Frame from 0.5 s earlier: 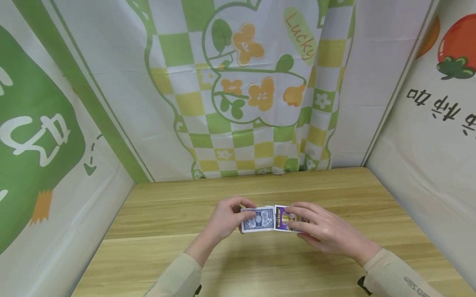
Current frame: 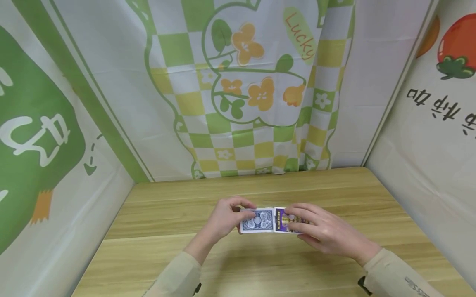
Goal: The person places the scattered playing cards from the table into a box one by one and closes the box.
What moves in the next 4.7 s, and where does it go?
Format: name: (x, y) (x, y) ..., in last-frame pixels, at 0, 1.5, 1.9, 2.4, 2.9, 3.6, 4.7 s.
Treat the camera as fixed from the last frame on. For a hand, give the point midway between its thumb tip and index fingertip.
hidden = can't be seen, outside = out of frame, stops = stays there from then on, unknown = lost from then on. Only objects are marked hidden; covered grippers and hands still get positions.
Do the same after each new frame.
blue-backed deck of playing cards: (257, 220) (264, 218) (266, 218) (268, 218) hidden hidden hidden
purple playing card box: (289, 220) (286, 219) (286, 219) (285, 219) (286, 219) (283, 207) (271, 208)
left hand: (249, 211) (246, 207) (251, 210) (254, 207) (253, 205) (255, 210) (256, 203)
right hand: (284, 229) (282, 227) (282, 228) (281, 227) (281, 228) (278, 215) (271, 212)

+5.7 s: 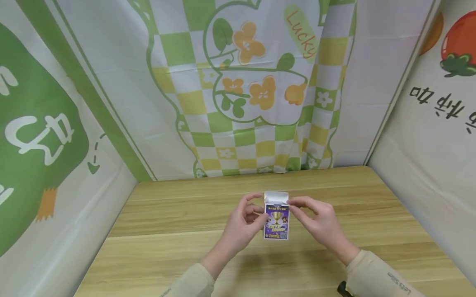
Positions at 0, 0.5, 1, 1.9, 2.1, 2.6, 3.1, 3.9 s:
purple playing card box: (277, 222) (277, 223) (278, 228) (276, 229) (276, 229) (275, 229) (274, 226) (271, 246)
left hand: (259, 205) (261, 209) (263, 213) (264, 213) (264, 214) (262, 215) (261, 213) (256, 229)
right hand: (282, 204) (283, 203) (282, 198) (278, 208) (277, 210) (277, 210) (279, 210) (271, 227)

